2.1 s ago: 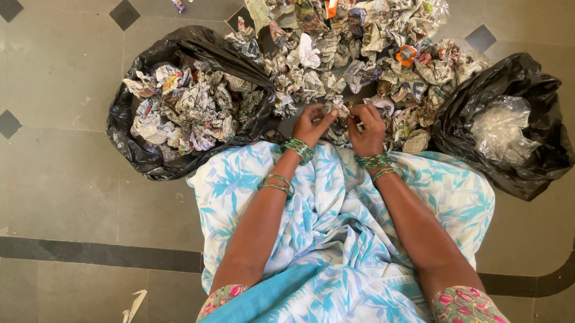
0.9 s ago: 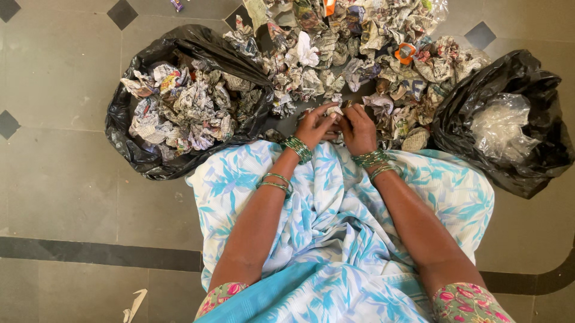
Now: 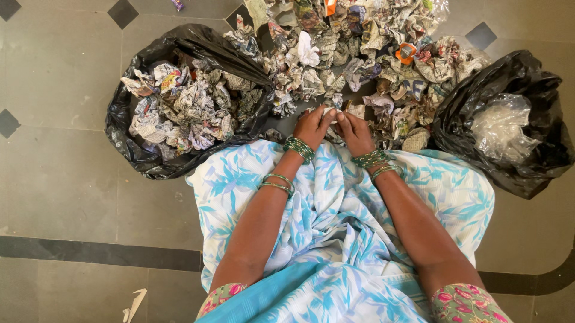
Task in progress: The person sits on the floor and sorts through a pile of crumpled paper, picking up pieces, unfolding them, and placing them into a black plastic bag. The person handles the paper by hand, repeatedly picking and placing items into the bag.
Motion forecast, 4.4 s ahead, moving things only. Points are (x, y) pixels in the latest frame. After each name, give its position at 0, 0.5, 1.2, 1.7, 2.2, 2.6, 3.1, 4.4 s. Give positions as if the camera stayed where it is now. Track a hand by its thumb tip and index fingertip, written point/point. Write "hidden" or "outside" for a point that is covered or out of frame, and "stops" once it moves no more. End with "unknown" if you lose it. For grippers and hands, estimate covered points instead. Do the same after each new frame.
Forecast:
crumpled white newspaper piece: (331, 114) (289, 96) (185, 119) hidden hidden hidden hidden hidden
small crumpled newspaper scrap: hidden hidden hidden (331, 126) (348, 108) (350, 108) (349, 105) (329, 103)
left hand: (334, 111)/(327, 117) (284, 98)/(291, 102) (197, 113)/(169, 95) (297, 117)/(294, 99) (309, 130)/(317, 112) (308, 128)/(308, 115) (328, 113)/(320, 112) (321, 102)/(321, 96)
right hand: (339, 115)/(337, 124) (325, 139)/(313, 117) (327, 140)/(317, 128) (337, 130)/(329, 112) (347, 113)/(353, 98) (349, 112)/(356, 97) (350, 109)/(357, 97) (333, 123)/(340, 109)

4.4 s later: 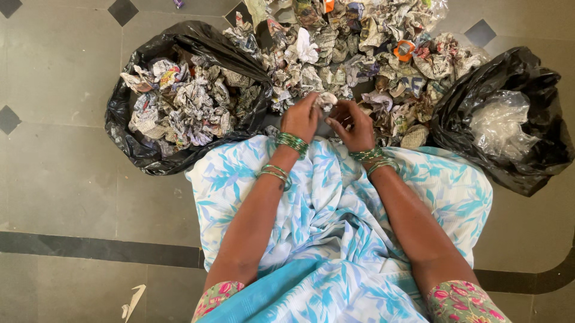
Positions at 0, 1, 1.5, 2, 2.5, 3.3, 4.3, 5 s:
small crumpled newspaper scrap: (326, 101) (183, 109) hidden hidden hidden hidden hidden hidden
newspaper scrap with red and yellow print: hidden hidden (296, 138) (296, 138) (307, 126) (324, 107) (328, 111) (326, 106)
left hand: (318, 100)/(318, 94) (191, 111)/(170, 93) (209, 80)/(180, 52) (350, 164)/(337, 151) (350, 169)/(336, 152) (325, 107)/(324, 98) (332, 105)/(330, 94) (326, 107)/(322, 101)
right hand: (330, 121)/(337, 107) (278, 150)/(261, 138) (332, 128)/(318, 115) (339, 121)/(341, 100) (310, 140)/(299, 137) (331, 115)/(335, 105) (344, 113)/(343, 110) (340, 109)/(341, 101)

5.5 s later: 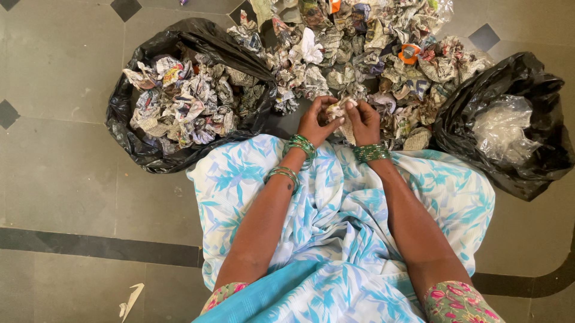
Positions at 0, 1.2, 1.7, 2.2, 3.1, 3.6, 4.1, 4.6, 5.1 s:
left hand: (343, 119)/(334, 103) (331, 110)/(329, 100) (325, 106)/(322, 106) (323, 100)/(326, 115) (333, 111)/(324, 95) (333, 109)/(322, 99) (323, 104)/(320, 87) (327, 114)/(323, 106) (326, 102)/(321, 104)
right hand: (350, 106)/(348, 113) (337, 115)/(346, 96) (344, 111)/(350, 96) (345, 121)/(345, 90) (341, 111)/(340, 102) (353, 104)/(352, 101) (332, 124)/(339, 92) (345, 110)/(351, 104) (333, 119)/(335, 111)

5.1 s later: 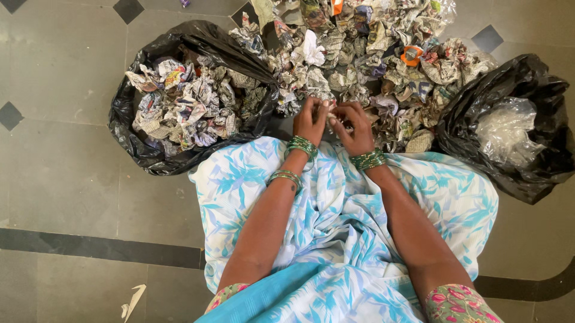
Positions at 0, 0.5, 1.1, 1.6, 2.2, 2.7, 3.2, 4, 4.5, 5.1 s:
newspaper scrap with red and yellow print: (331, 112) (334, 111) (332, 112) (331, 113) (332, 112) (334, 111) (298, 95) (177, 113) hidden hidden
crumpled grey printed newspaper piece: hidden hidden hidden hidden hidden hidden (348, 111) (338, 113) (334, 106) (328, 113)
left hand: (326, 103)/(322, 105) (334, 110)/(328, 101) (328, 110)/(326, 103) (330, 114)/(327, 108) (330, 114)/(329, 107) (337, 112)/(340, 104) (295, 96)/(296, 86) (188, 110)/(171, 102) (332, 128)/(318, 105) (317, 105)/(312, 101)
right hand: (333, 121)/(336, 112) (344, 120)/(342, 110) (342, 117)/(339, 106) (337, 120)/(336, 112) (334, 119)/(334, 107) (340, 118)/(341, 111) (347, 112)/(343, 101) (335, 115)/(334, 107) (342, 116)/(356, 96) (343, 126)/(348, 114)

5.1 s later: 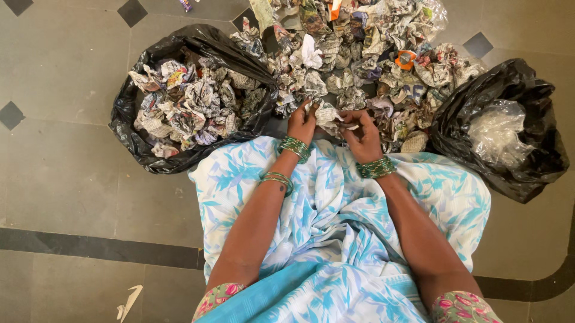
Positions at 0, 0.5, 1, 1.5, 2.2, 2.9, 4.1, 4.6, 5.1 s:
crumpled grey printed newspaper piece: (328, 116) (330, 114) (327, 112) (342, 113) (336, 117) (346, 116) (341, 118) (329, 114) (339, 117)
left hand: (317, 107)/(311, 103) (321, 108)/(319, 103) (304, 99)/(294, 95) (336, 112)/(326, 91) (327, 115)/(327, 110) (347, 124)/(332, 124) (345, 120)/(332, 102) (331, 111)/(317, 93) (345, 121)/(331, 112)
right hand: (342, 129)/(347, 117) (342, 122)/(342, 108) (355, 119)/(347, 113) (368, 110)/(365, 113) (353, 118)/(349, 114) (356, 113)/(354, 114) (346, 119)/(349, 110) (327, 138)/(335, 102) (347, 121)/(354, 111)

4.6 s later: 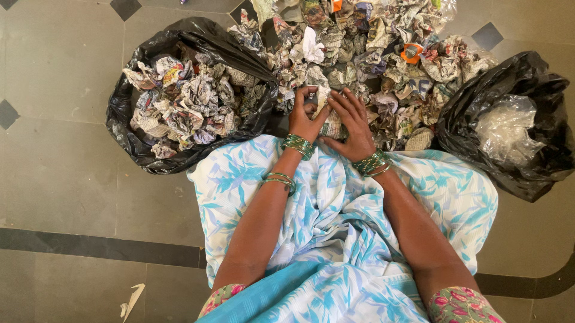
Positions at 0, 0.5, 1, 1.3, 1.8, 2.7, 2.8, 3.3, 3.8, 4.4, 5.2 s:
crumpled grey printed newspaper piece: (327, 111) (338, 113) (332, 110) (344, 108) (332, 110) (326, 112) (326, 113) (334, 117) (337, 112) (333, 117) (296, 100)
left hand: (329, 107)/(315, 89) (344, 118)/(330, 109) (336, 116)/(322, 99) (334, 107)/(336, 113) (336, 113)/(335, 97) (323, 114)/(326, 103) (324, 118)/(329, 107) (336, 117)/(335, 110) (337, 114)/(335, 105) (335, 116)/(338, 117) (296, 97)/(304, 117)
right hand: (325, 135)/(333, 99) (345, 118)/(352, 107) (340, 122)/(342, 107) (347, 118)/(350, 104) (338, 126)/(342, 103) (336, 123)/(335, 118) (334, 125)/(335, 118) (342, 121)/(343, 115) (336, 126)/(335, 102) (341, 116)/(341, 107) (351, 113)/(350, 98)

